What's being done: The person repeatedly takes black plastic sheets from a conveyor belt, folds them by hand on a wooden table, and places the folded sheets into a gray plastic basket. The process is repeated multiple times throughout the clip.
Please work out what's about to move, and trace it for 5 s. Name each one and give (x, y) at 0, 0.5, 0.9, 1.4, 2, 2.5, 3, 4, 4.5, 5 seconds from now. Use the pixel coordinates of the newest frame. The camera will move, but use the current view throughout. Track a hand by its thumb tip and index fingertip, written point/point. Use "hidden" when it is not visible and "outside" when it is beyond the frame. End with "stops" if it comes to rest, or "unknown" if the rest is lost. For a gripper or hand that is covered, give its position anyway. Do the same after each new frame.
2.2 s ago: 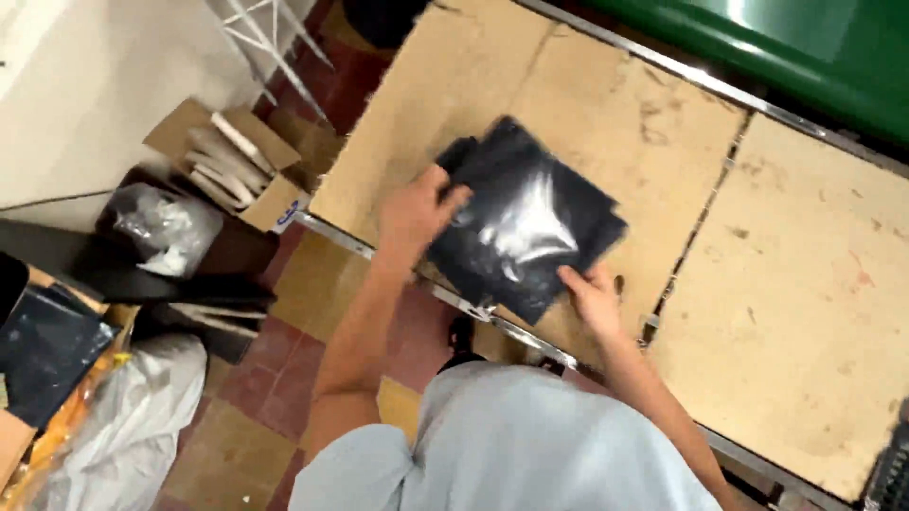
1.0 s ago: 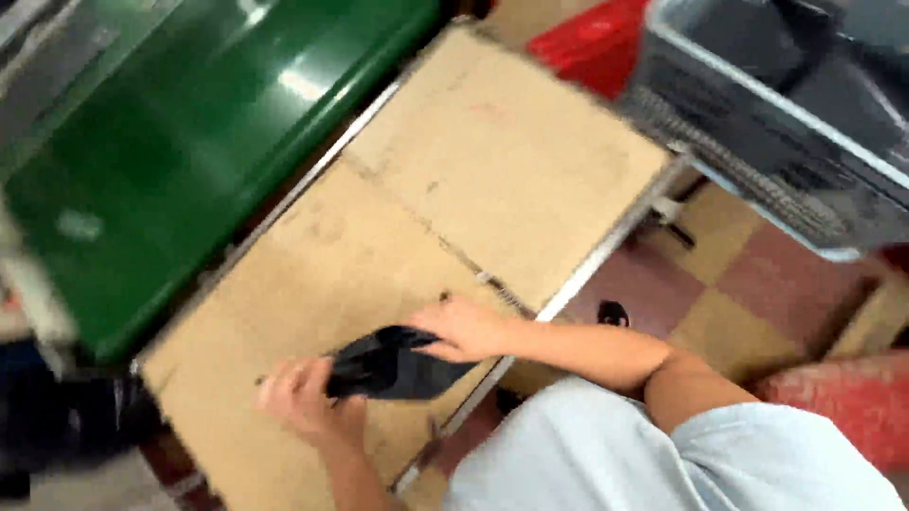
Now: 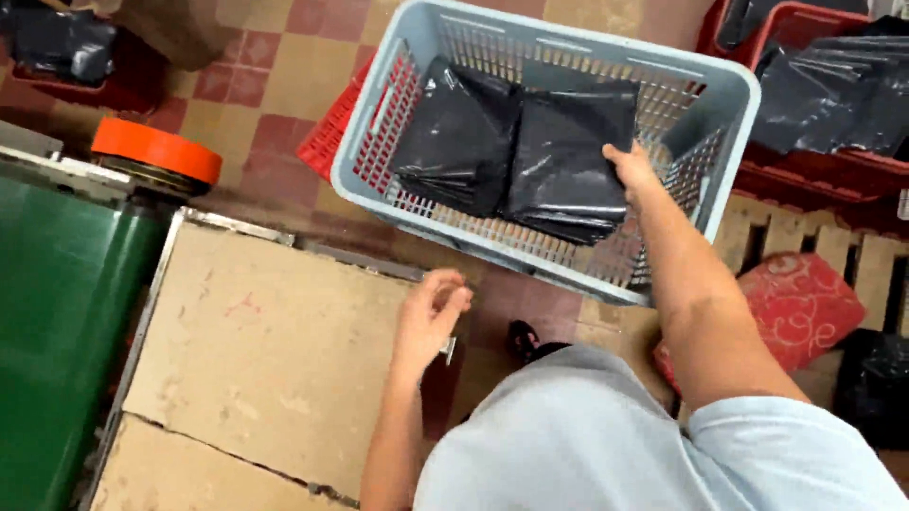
stack of folded black plastic sheets: (571, 156) (568, 167) (552, 169) (554, 162) (557, 163) (557, 163) (557, 163) (557, 163) (557, 163) hidden
left hand: (462, 290)/(463, 278) (556, 262)/(541, 257) (549, 251)/(532, 245) (550, 229)/(529, 217) (458, 291)/(458, 274) unknown
right hand: (601, 143)/(608, 138) (611, 161)/(628, 155) (564, 140)/(572, 126) (519, 185)/(514, 118) (515, 169)/(518, 137) (352, 423)/(341, 409) (325, 453)/(312, 410) (326, 472)/(316, 425) (326, 459)/(326, 428) (232, 416)/(234, 406)

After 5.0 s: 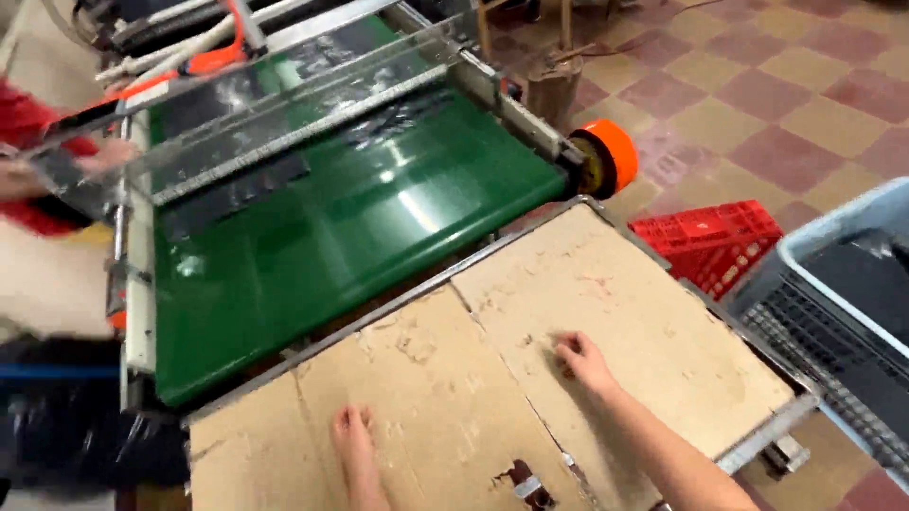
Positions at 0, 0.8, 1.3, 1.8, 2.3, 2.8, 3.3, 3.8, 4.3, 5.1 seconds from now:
black plastic sheet: (220, 149) (285, 256) (255, 408) outside outside outside outside (314, 480) (320, 454) outside
black plastic sheet: (362, 82) (452, 184) (524, 307) (549, 309) stops
left hand: (351, 400)/(356, 402) (278, 379)/(292, 371) unknown
right hand: (557, 345)/(558, 340) (508, 240)/(518, 253) (628, 445)/(655, 422) outside (422, 418)/(430, 409) (462, 474)/(470, 458) (479, 483)/(488, 467) (463, 451)/(475, 443) (384, 346)/(368, 308) outside/(471, 503)

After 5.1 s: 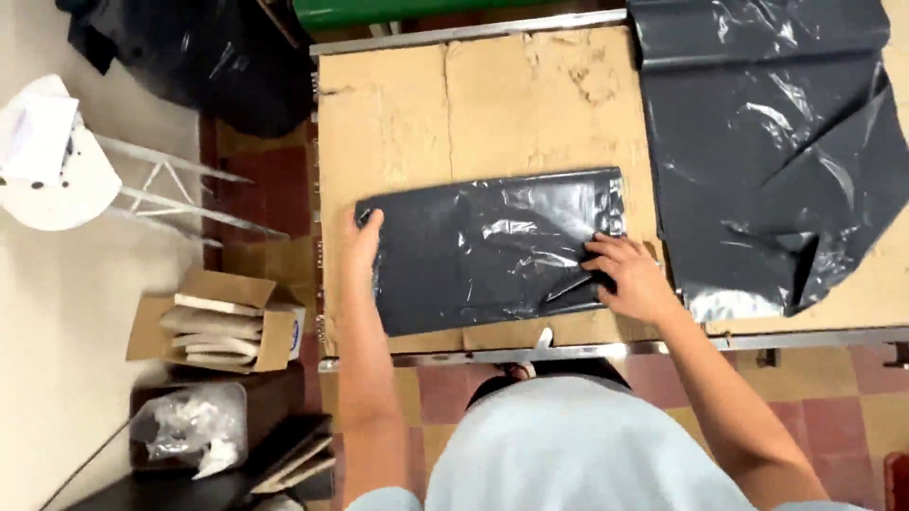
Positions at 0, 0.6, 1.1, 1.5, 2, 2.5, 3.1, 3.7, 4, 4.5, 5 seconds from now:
black plastic sheet: (490, 251) (495, 251) (511, 282) (513, 266) (476, 283) stops
black plastic sheet: (767, 128) (767, 128) (767, 128) (767, 128) (712, 137) (727, 140) (791, 145) (778, 144) (821, 296) (718, 186) (692, 175)
left hand: (385, 212)/(359, 209) (457, 303)/(427, 258) (475, 320)/(477, 326) (436, 265)/(426, 269) (666, 242)/(654, 221) (778, 212)/(754, 205) outside (680, 315)/(699, 294) (781, 510)/(830, 492) (616, 98)/(647, 135) (640, 167)/(615, 155)
right hand: (598, 283)/(591, 272) (541, 219)/(561, 174) (520, 353)/(510, 343) (588, 299)/(583, 291) outside outside outside outside outside outside (835, 116)/(859, 101)

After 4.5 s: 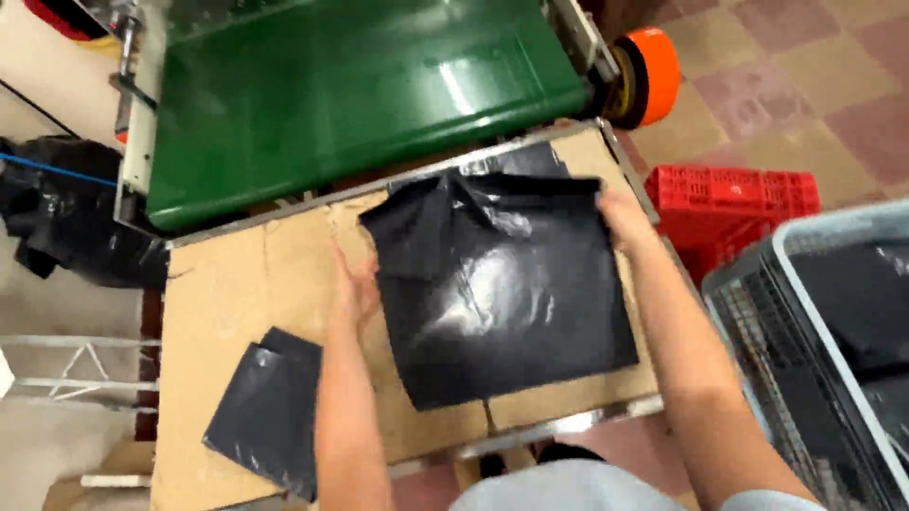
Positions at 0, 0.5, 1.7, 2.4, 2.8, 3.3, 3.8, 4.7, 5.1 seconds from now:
black plastic sheet: (267, 412) (267, 412) (267, 412) (267, 412) (267, 412) (267, 412) (267, 412) (303, 397) (269, 358)
black plastic sheet: (500, 284) (504, 269) (508, 316) (509, 320) (518, 317) (566, 338) (591, 326) (490, 364) (328, 400)
left hand: (341, 246)/(388, 264) (428, 281)/(408, 275) (398, 313)/(410, 301) (417, 397)/(424, 389) (462, 409)/(457, 414) (522, 298)/(535, 333) (545, 302)/(520, 288) (229, 396)/(228, 388) (235, 377)/(233, 375)
right hand: (578, 197)/(578, 194) (562, 216)/(581, 201) (596, 298)/(592, 283) (617, 351)/(604, 347) (535, 400)/(520, 367) (585, 404)/(574, 398) (621, 357)/(614, 371) (517, 361)/(533, 371) (344, 393)/(350, 393)

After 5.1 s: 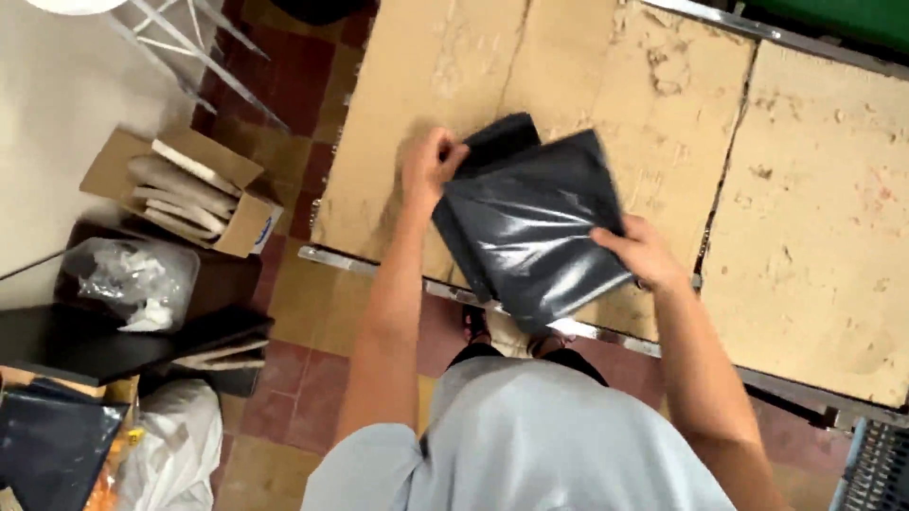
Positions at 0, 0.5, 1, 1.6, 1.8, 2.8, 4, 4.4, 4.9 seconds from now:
black plastic sheet: (490, 146) (491, 211) (503, 210) (803, 303) outside outside hidden hidden hidden
black plastic sheet: (537, 227) (497, 204) (517, 207) (863, 331) outside outside hidden hidden hidden
left hand: (458, 146)/(453, 142) (476, 176)/(452, 134) (495, 157)/(479, 124) outside outside (818, 349)/(814, 350) (517, 179)/(513, 186) (536, 98)/(534, 99) outside/(559, 13)
right hand: (592, 235)/(596, 238) (510, 227)/(518, 192) (476, 301)/(464, 267) (862, 353)/(842, 353) outside outside (726, 249)/(756, 245) (755, 176)/(756, 176) (793, 102)/(779, 105)

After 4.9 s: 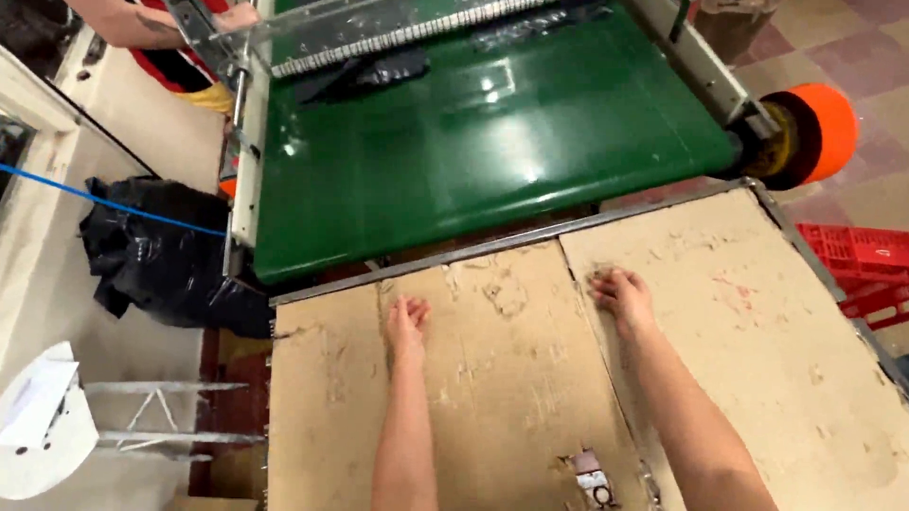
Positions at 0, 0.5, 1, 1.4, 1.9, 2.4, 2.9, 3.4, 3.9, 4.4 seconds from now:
black plastic sheet: (355, 57) (355, 57) (314, 289) outside outside outside outside outside outside outside
black plastic sheet: (540, 21) (540, 21) (613, 184) (656, 406) (710, 304) stops
left hand: (400, 294)/(409, 300) (372, 266)/(392, 263) (349, 353)/(349, 353) outside outside outside outside outside outside (200, 440)/(226, 412)
right hand: (614, 269)/(610, 271) (609, 211)/(594, 220) (664, 291)/(671, 294) outside (474, 479)/(498, 461) outside outside/(524, 503) outside outside (499, 363)/(496, 345)

